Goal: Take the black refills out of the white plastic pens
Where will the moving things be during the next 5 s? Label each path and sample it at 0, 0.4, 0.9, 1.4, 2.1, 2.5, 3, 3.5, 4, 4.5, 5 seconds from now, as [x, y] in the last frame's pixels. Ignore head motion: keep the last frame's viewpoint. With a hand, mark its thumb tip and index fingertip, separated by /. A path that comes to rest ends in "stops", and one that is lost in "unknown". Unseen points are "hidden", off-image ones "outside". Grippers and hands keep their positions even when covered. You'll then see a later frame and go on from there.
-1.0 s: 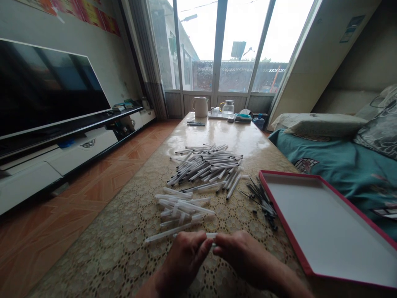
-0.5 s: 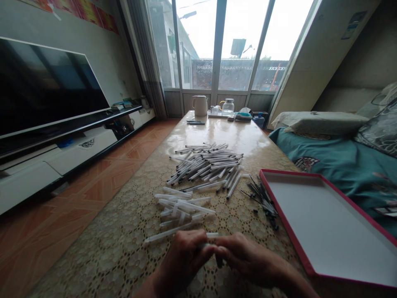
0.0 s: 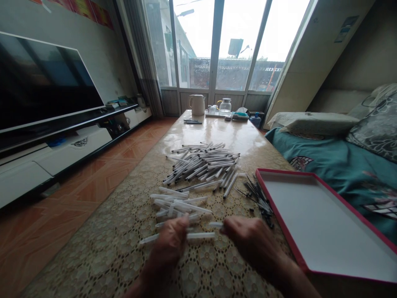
white plastic pen: [221, 225] [220, 215] [202, 221] [196, 215] [196, 214] [196, 214] [196, 214] [196, 214] [196, 215] [195, 214] [169, 206]
left hand: [189, 214]/[183, 238] [197, 221]/[191, 203] [199, 221]/[201, 219] [188, 213]/[188, 213] [187, 214]/[187, 213] [187, 213]/[187, 212] [186, 213]/[186, 212] [187, 214]/[186, 212] [188, 213]/[187, 213] [187, 213]/[186, 212] [167, 206]/[164, 206]
right hand: [225, 229]/[234, 237] [219, 221]/[217, 222] [214, 223]/[209, 212] [220, 218]/[221, 231] [222, 216]/[221, 232] [219, 218]/[217, 222] [221, 216]/[220, 229] [218, 219]/[217, 221] [220, 217]/[218, 228] [218, 219]/[219, 220] [255, 197]/[256, 200]

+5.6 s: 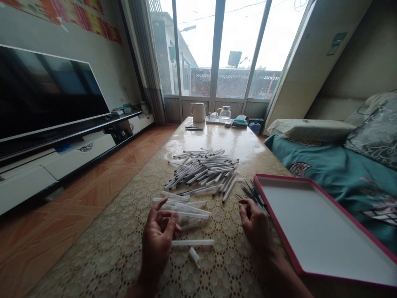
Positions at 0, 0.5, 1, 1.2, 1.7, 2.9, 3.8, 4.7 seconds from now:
white plastic pen: hidden hidden hidden hidden [191, 177] [212, 231] [210, 236] [221, 217]
left hand: [181, 214]/[171, 200] [190, 196]/[195, 196] [192, 190]/[194, 191] [190, 187]/[192, 189] [193, 185]/[196, 185] [205, 230]/[203, 234] [206, 234]/[197, 244] [182, 203]/[181, 196]
right hand: [241, 205]/[239, 204] [236, 208]/[234, 210] [235, 208]/[233, 211] [234, 209]/[233, 211] [234, 209]/[232, 211] [217, 237]/[220, 240] [214, 239]/[220, 248] [222, 222]/[220, 230]

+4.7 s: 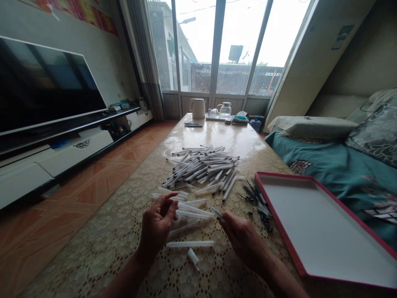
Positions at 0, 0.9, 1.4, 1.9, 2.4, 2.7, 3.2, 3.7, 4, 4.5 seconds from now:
white plastic pen: [221, 217] [199, 213] [200, 213] [199, 213] [199, 213] [200, 213] [199, 214] [190, 208] [168, 199] [170, 201]
black pen refill: hidden hidden hidden hidden hidden hidden hidden [212, 215] [238, 193] [245, 199]
left hand: [180, 203]/[179, 195] [192, 211]/[192, 209] [193, 211]/[193, 211] [193, 211]/[194, 210] [194, 211]/[194, 210] [194, 211]/[194, 210] [192, 211]/[193, 209] [187, 206]/[188, 206] [166, 196]/[165, 195] [168, 197]/[156, 186]
right hand: [222, 223]/[220, 230] [220, 219]/[221, 231] [220, 220]/[222, 231] [218, 220]/[217, 222] [222, 217]/[220, 233] [221, 217]/[219, 232] [220, 217]/[221, 232] [223, 219]/[226, 227] [253, 203]/[256, 207] [247, 204]/[247, 204]

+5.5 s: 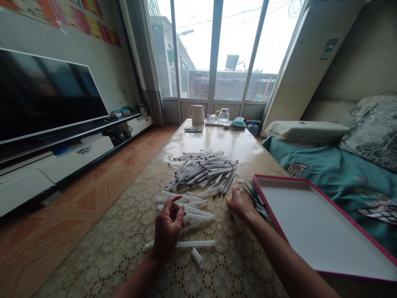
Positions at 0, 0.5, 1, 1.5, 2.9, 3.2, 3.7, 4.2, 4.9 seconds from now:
white plastic pen: [236, 189] [222, 209] [210, 219] [208, 239] [219, 218] [208, 222] [201, 216] stops
left hand: [185, 206]/[182, 197] [194, 216]/[196, 202] [199, 222]/[201, 222] [208, 241]/[201, 246] [196, 217]/[193, 209] [208, 225]/[211, 217] [193, 210]/[196, 210] stops
right hand: [230, 199]/[233, 192] [240, 207]/[236, 209] [223, 217]/[224, 222] [211, 240]/[216, 259] [220, 224]/[220, 233] [213, 227]/[209, 213] [222, 216]/[222, 232] [216, 223]/[218, 226] [218, 220]/[220, 233]

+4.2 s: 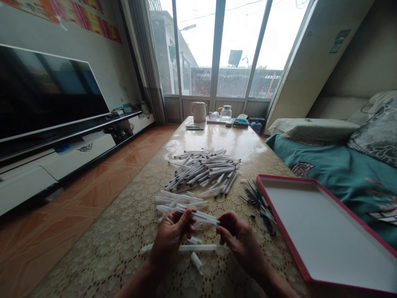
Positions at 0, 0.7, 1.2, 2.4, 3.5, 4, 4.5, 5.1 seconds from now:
white plastic pen: [200, 217] [200, 217] [200, 217] [200, 217] [186, 218] [195, 229] stops
white plastic pen: hidden hidden hidden hidden hidden hidden [231, 181] [239, 185]
left hand: [193, 211]/[194, 212] [193, 212]/[195, 212] [193, 212]/[195, 212] [192, 211]/[194, 211] [183, 209]/[184, 210] [184, 209]/[182, 201] [186, 212]/[187, 208] [189, 213]/[189, 209]
right hand: [217, 226]/[219, 229] [219, 223]/[221, 236] [218, 224]/[218, 228] [219, 224]/[219, 231] [267, 200]/[270, 196] [230, 213]/[227, 206] [225, 193]/[228, 189] [255, 188]/[252, 186]

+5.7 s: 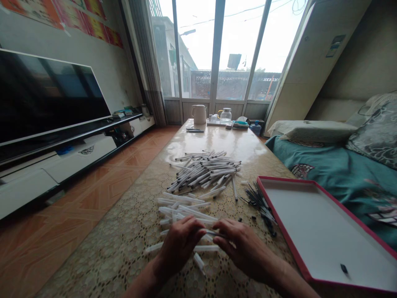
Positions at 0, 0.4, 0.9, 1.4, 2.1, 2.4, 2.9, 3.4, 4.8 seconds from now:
white plastic pen: [212, 233] [209, 243] [208, 243] [234, 221] [207, 230] [207, 222] [204, 220] stops
left hand: [204, 232]/[205, 236] [205, 235]/[201, 249] [204, 234]/[198, 250] [186, 208]/[182, 222] [207, 226]/[209, 227] [197, 216]/[198, 216] stops
right hand: [218, 238]/[216, 239] [212, 246]/[217, 262] [211, 244]/[216, 267] [237, 226]/[240, 234] [211, 235]/[210, 245] [228, 222]/[228, 240] [225, 225]/[227, 238] [225, 225]/[224, 234] [227, 223]/[226, 237]

